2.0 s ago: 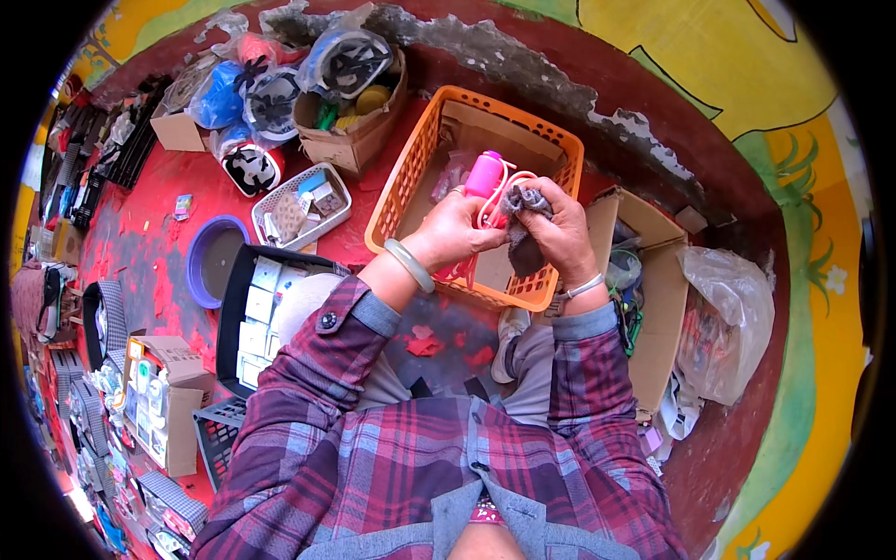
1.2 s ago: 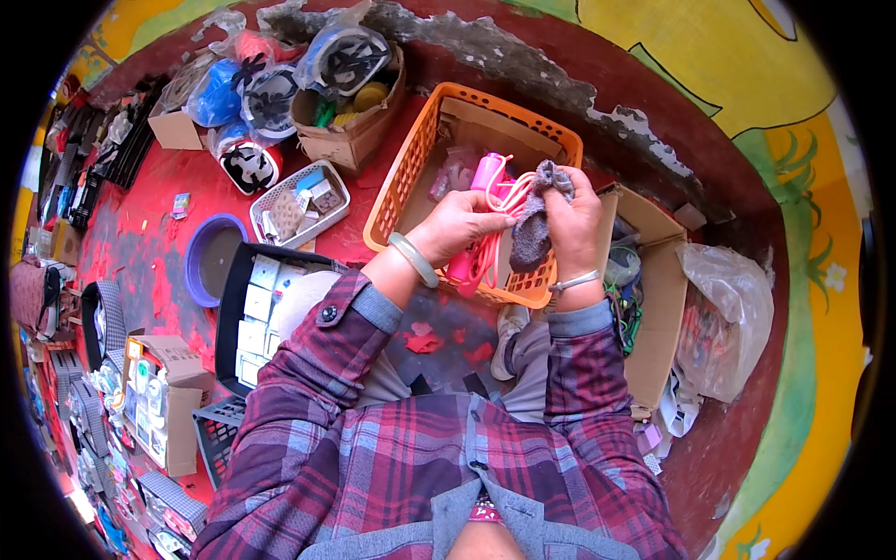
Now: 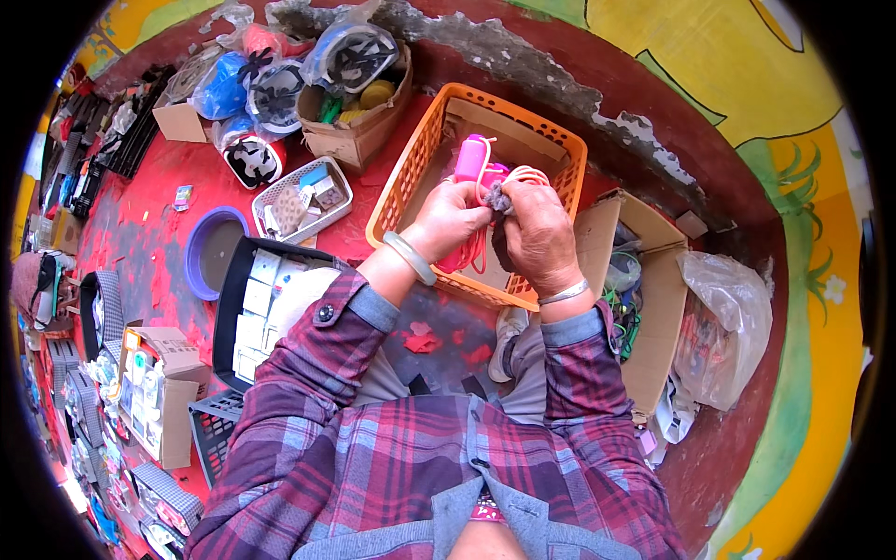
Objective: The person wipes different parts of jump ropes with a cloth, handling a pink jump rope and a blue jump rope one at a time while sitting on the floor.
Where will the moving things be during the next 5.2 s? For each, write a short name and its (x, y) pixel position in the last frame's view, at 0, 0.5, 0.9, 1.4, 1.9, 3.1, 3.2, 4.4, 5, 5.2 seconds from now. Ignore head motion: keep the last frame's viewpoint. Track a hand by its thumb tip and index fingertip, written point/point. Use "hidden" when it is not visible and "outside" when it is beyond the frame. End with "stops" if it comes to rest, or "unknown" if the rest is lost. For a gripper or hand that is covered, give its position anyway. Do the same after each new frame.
pink jump rope: (482, 189) (486, 184) (486, 184) (487, 185) (479, 186) (408, 167) (419, 174) (519, 206) stops
gray cloth: (501, 204) (498, 215) (495, 214) (507, 215) (588, 202) (618, 233) (592, 262) (536, 298) (601, 346) (662, 410)
left hand: (500, 211)/(498, 211) (496, 209)/(497, 205) (496, 209)/(497, 202) (503, 214)/(504, 206) (487, 189)/(490, 188) (414, 146)/(418, 147) (423, 157)/(430, 155) (514, 185)/(508, 184) (501, 203)/(495, 217) (477, 206)/(479, 216)
right hand: (514, 212)/(509, 187) (518, 216)/(504, 195) (517, 215)/(505, 191) (523, 214)/(511, 192) (616, 179)/(593, 165) (650, 211)/(647, 202) (620, 236)/(611, 224) (538, 289)/(522, 276) (640, 329)/(609, 302) (696, 409)/(682, 388)

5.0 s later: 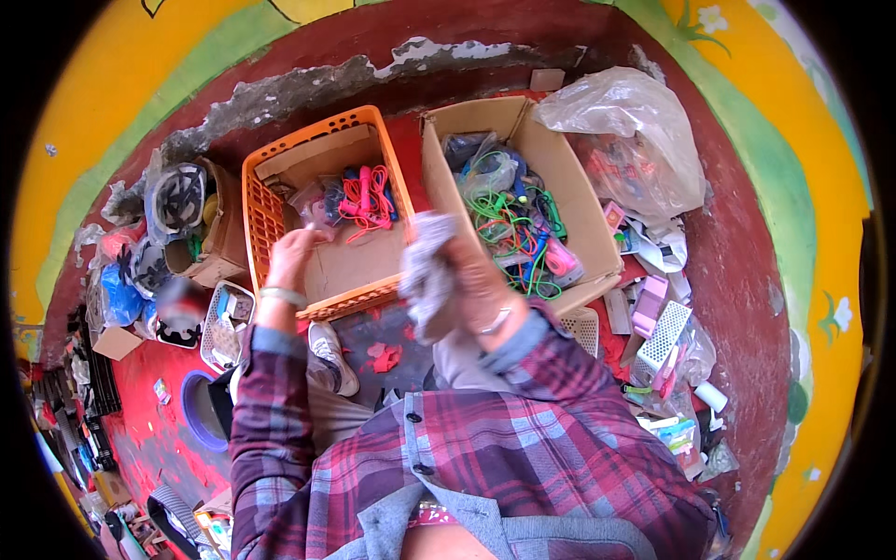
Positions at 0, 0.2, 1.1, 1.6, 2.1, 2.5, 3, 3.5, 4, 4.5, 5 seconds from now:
gray cloth: (428, 276) (589, 269) (552, 243) (577, 260) (603, 279) (662, 226) (734, 145) (762, 144) (716, 189) (666, 251) (558, 284)
green jump rope: (497, 221) (497, 221) (497, 221) (502, 208) (559, 246) (623, 195) (688, 119) (700, 137) (651, 180) (552, 236) (552, 236)
left hand: (313, 225)/(323, 236) (280, 251)/(293, 254) (313, 273)/(319, 278) (312, 277)/(315, 281) (315, 281)/(318, 286) (316, 276)/(317, 281) (324, 271)/(325, 277) (339, 263)/(337, 266) (348, 262)/(345, 264) (344, 274)/(339, 275) (336, 279)/(331, 280)
right hand: (445, 232)/(412, 231) (625, 240)/(596, 231) (538, 210)/(534, 211) (495, 231)/(497, 226) (595, 237)/(587, 232) (679, 171)/(671, 165) (771, 83)/(751, 69) (787, 78)/(765, 63) (711, 144)/(701, 141) (663, 217)/(660, 214) (542, 256)/(540, 247)

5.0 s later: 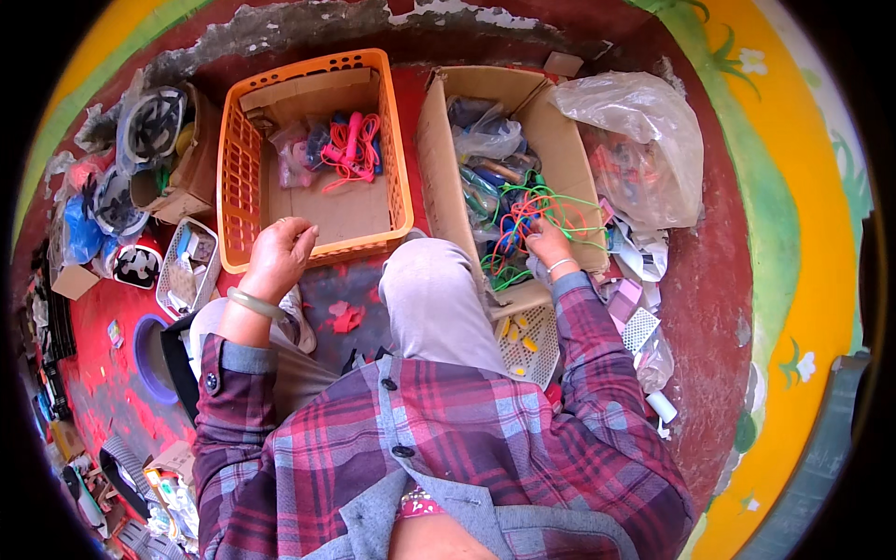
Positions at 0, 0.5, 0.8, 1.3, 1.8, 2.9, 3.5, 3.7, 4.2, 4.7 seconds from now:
gray cloth: (539, 269) (556, 284) (513, 258) (511, 257) (601, 262) (785, 164) (820, 362) (789, 363) (768, 324) (726, 382)
green jump rope: (549, 210) (549, 210) (549, 210) (549, 210) (549, 210) (549, 210) (541, 243) (555, 239) (537, 272) (537, 272)
blue-handled jump rope with orange cord: (518, 224) (518, 224) (518, 224) (519, 212) (569, 235) (787, 99) (812, 343) (766, 360) (783, 420) (695, 521)
left hand: (312, 229)/(306, 230) (308, 234)/(303, 233) (304, 236)/(299, 237) (295, 243)/(293, 240) (297, 244)/(292, 245) (300, 230)/(298, 232) (636, 210)/(634, 201) (650, 175)/(657, 168) (754, 146)/(795, 153) (481, 205)/(495, 147)
right hand: (528, 237)/(527, 228) (549, 253)/(551, 253) (517, 228)/(521, 226) (509, 234)/(517, 228) (619, 224)/(610, 219) unknown

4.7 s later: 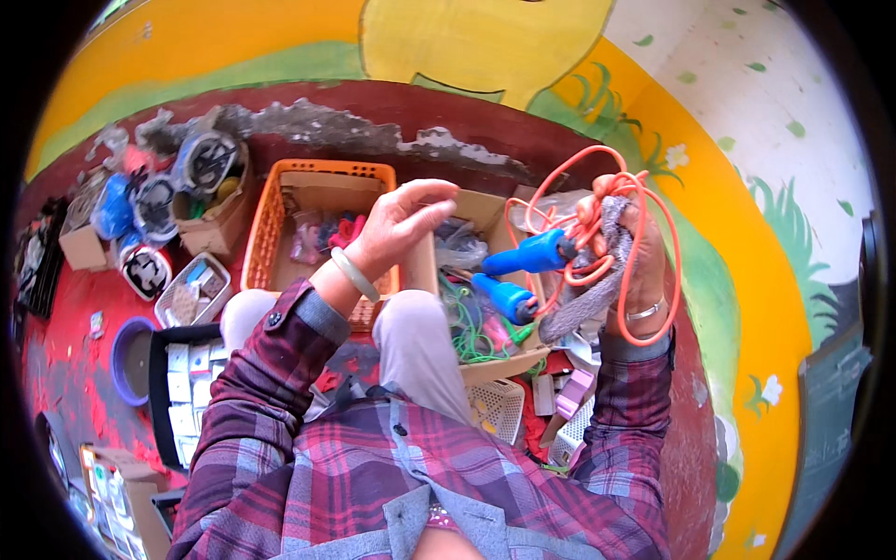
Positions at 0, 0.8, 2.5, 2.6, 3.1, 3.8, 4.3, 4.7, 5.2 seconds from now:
gray cloth: (594, 280) (352, 341) (326, 316) (320, 304) (378, 218) (317, 243) (333, 235) (344, 229) (404, 189)
blue-handled jump rope with orange cord: (553, 259) (305, 335) (315, 343) (318, 332) (319, 253) (307, 259) (350, 205) (355, 215) (333, 225)
left hand: (447, 214)/(456, 193) (280, 360)/(293, 347) (326, 356)/(323, 333) (317, 348)/(319, 320) (307, 280)/(305, 263) (299, 258)/(300, 253) (297, 243)/(300, 246) (343, 258)/(327, 241) (322, 247)/(320, 241)
right hand: (621, 202)/(604, 188) (343, 286)/(334, 290) (317, 326)/(327, 313) (312, 307)/(327, 305) (425, 185)/(402, 186) (294, 260)/(302, 245) (363, 197)/(345, 197) (390, 187)/(351, 194) (442, 174)/(406, 166)

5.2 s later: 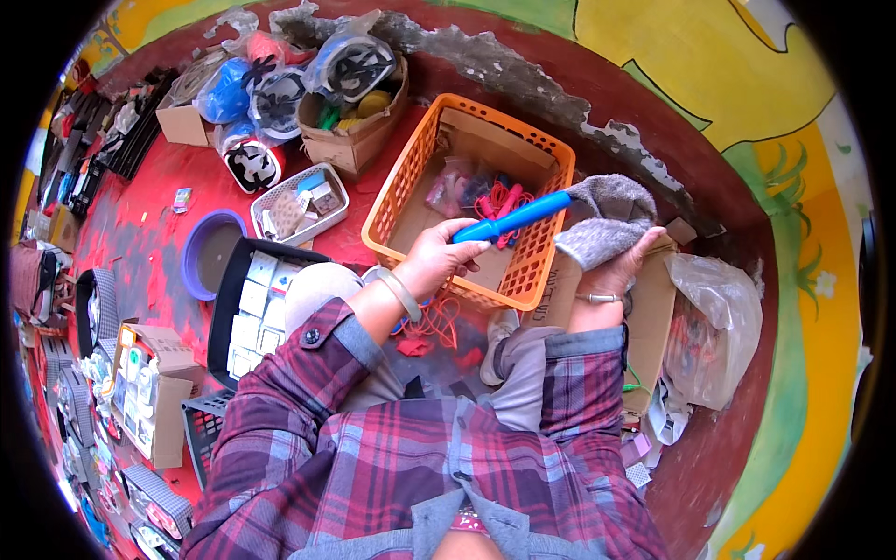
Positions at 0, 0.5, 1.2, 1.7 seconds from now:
gray cloth: (606, 220) (480, 258) (495, 271) (482, 274)
blue-handled jump rope with orange cord: (507, 221) (459, 253) (454, 262) (462, 270)
left hand: (485, 245)/(483, 231) (467, 255)/(470, 253) (444, 271)/(446, 252) (458, 283)/(468, 256)
right hand: (657, 229)/(617, 190) (462, 282)/(481, 249) (484, 285)/(497, 267) (462, 287)/(482, 268)

